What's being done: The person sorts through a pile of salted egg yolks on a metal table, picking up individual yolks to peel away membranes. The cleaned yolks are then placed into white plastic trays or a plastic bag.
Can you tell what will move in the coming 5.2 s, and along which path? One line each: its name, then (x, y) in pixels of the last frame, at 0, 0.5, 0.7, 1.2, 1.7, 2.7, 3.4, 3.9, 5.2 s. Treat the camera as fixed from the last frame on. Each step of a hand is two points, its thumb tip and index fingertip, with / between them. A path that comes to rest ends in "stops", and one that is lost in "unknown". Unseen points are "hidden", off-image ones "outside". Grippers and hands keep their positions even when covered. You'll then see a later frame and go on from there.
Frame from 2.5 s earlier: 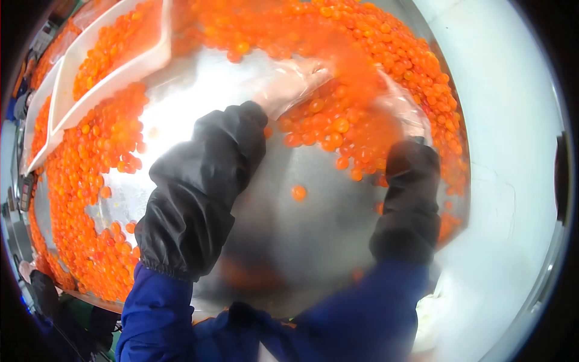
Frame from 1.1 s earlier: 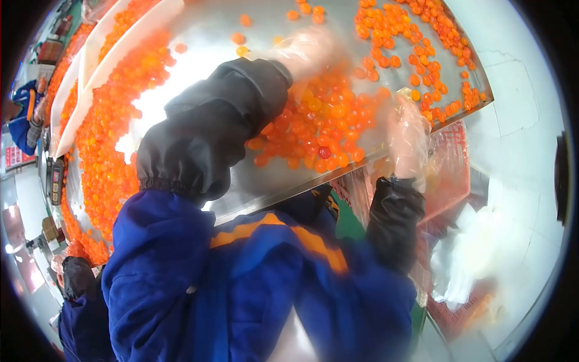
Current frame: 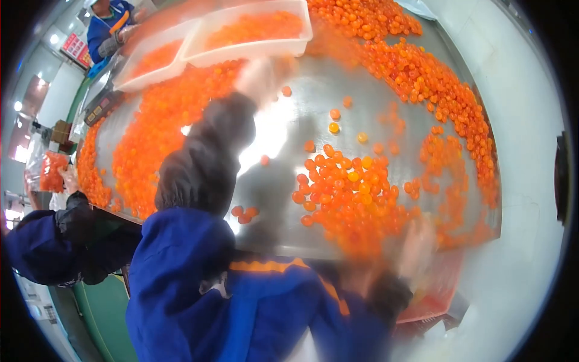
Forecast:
cluster of orange egg yolks: (351, 197) (351, 197) (351, 197) (351, 197) (351, 197) (363, 210) (365, 209) (359, 205) (367, 207)
left hand: (284, 81)/(278, 78) (273, 75)/(275, 70) (262, 74)/(268, 68) (230, 6)/outside (308, 117)/(306, 88) (354, 184)/(351, 181) (359, 179)/(357, 179) (357, 225)/(372, 194) (360, 212)/(378, 186)
right hand: (419, 222)/(420, 218) (418, 220)/(422, 217) (417, 218)/(419, 212) (419, 216)/(422, 215) (418, 219)/(423, 218) (427, 224)/(430, 208) (393, 247)/(398, 243) (402, 243)/(402, 243) (451, 272)/(453, 265)

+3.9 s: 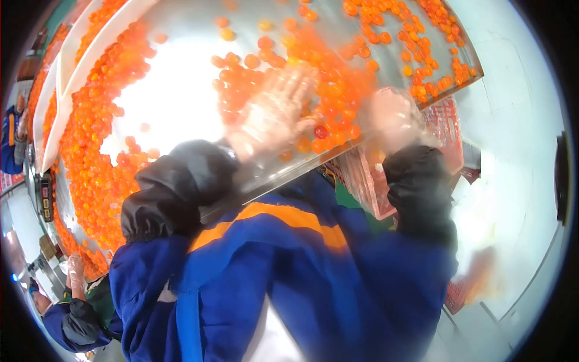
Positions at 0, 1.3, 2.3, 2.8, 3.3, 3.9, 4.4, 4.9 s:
cluster of orange egg yolks: (303, 95) (317, 92) (259, 111) (268, 108) (236, 122) stops
orange egg yolk: hidden hidden hidden hidden (240, 117) (211, 126) (212, 117) (141, 53)
left hand: (313, 118)/(310, 75) (307, 102)/(310, 62) (236, 151)/(235, 115) (281, 149)/(295, 133) (244, 121)/(260, 123) (206, 129)/(222, 114) (209, 124)/(218, 110) (154, 60)/(161, 59)
right hand: (380, 113)/(380, 112) (454, 126)/(453, 118) (361, 51)/(360, 37) (389, 69)/(387, 60) (298, 97)/(288, 78) (279, 97)/(275, 82) (277, 90)/(275, 73) (275, 89)/(273, 73)

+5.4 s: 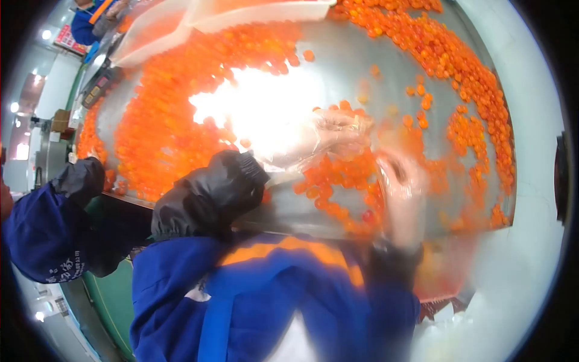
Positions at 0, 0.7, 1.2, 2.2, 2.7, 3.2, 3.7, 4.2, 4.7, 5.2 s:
cluster of orange egg yolks: (346, 170) (346, 170) (346, 170) (346, 170) (346, 170) (346, 170) (346, 170) (346, 170) (369, 163) (360, 151)
orange egg yolk: hidden hidden hidden hidden (363, 138) (361, 172) (356, 176) hidden hidden hidden
left hand: (355, 131)/(364, 127) (344, 147)/(358, 139) (351, 153)/(361, 148) (361, 132)/(364, 119) (351, 137)/(358, 132) (352, 186)/(372, 165) (351, 184)/(365, 175) (348, 178)/(356, 165) (382, 170)/(387, 128) (357, 225)/(384, 203)
right hand: (380, 162)/(385, 149) (376, 161)/(379, 149) (360, 164)/(364, 154) (401, 175)/(405, 169) (395, 174)/(399, 166) (375, 178)/(379, 169) (360, 178)/(364, 171) (416, 188)/(420, 181) (456, 280)/(465, 273) (457, 179)/(461, 173)

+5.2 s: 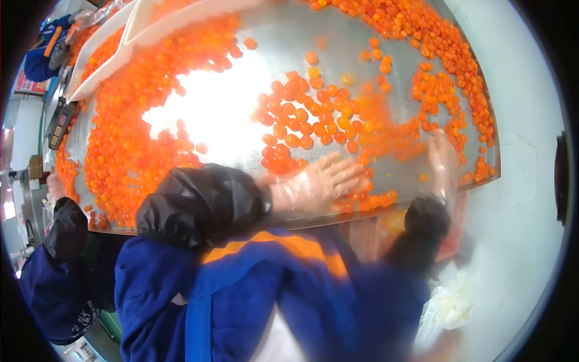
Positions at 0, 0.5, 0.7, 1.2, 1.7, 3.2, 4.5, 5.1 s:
cluster of orange egg yolks: (321, 131) (304, 136) stops
orange egg yolk: hidden hidden hidden hidden hidden (288, 164) (301, 183) hidden
left hand: (334, 207)/(357, 180) (249, 114)/(250, 91) (243, 144)/(246, 126) (269, 162)/(274, 161) (255, 147)/(268, 150) (281, 174)/(289, 161) (290, 191)/(302, 179) (294, 143)/(295, 143)
right hand: (432, 140)/(436, 133) (409, 146)/(412, 131) (430, 161)/(441, 146) (385, 174)/(395, 158) (385, 174)/(395, 158) (381, 174)/(383, 160) (315, 189)/(312, 176) (358, 173)/(360, 165)

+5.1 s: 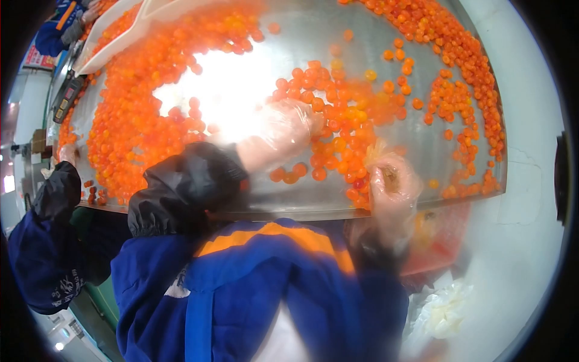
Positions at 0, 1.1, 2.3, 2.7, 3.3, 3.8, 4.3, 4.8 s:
orange egg yolk: (318, 129) (326, 163) hidden hidden hidden hidden hidden hidden
orange egg yolk: hidden hidden (335, 115) (333, 125) (338, 150) (338, 150) (334, 152) (329, 153)
left hand: (314, 132)/(313, 132) (317, 173)/(329, 151) (321, 117)/(329, 115) (334, 125)/(340, 123) (332, 153)/(348, 148) (329, 153)/(342, 150) (329, 156)/(339, 147) (320, 155)/(330, 150)
right hand: (375, 170)/(378, 161) (338, 168)/(342, 159) (398, 162)/(401, 155) (371, 158)/(374, 150) (347, 160)/(351, 149) (351, 160)/(353, 149) (342, 160)/(343, 150) (361, 159)/(364, 150)

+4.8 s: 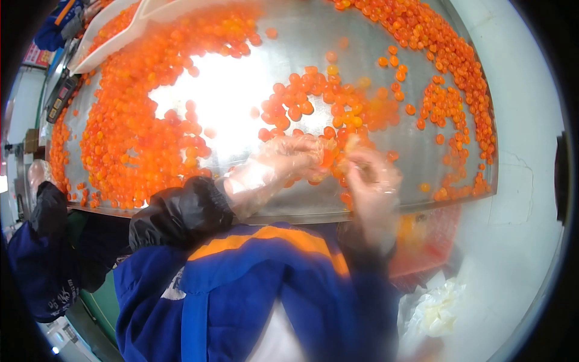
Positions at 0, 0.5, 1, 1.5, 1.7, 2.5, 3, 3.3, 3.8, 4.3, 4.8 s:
clear plastic glove: hidden hidden (365, 188) (199, 151) (234, 180) (229, 187) (237, 165) (262, 204) (340, 190) (347, 200) (369, 218)
left hand: (318, 160)/(328, 155) (347, 184)/(366, 159) (343, 170)/(367, 135) (170, 114)/(175, 103) (203, 143)/(211, 134) (176, 138)/(187, 131) (279, 235)/(288, 235) (266, 220)/(275, 218) (268, 170)/(276, 166) (311, 165)/(318, 160) (334, 185)/(342, 174)
right hand: (357, 163)/(360, 155) (443, 248)/(452, 242) (327, 185)/(333, 163) (291, 249)/(280, 232) (237, 359)/(220, 346) outside outside (325, 330)/(319, 317) (372, 255)/(366, 233) (356, 223)/(354, 198) (369, 222)/(364, 184)

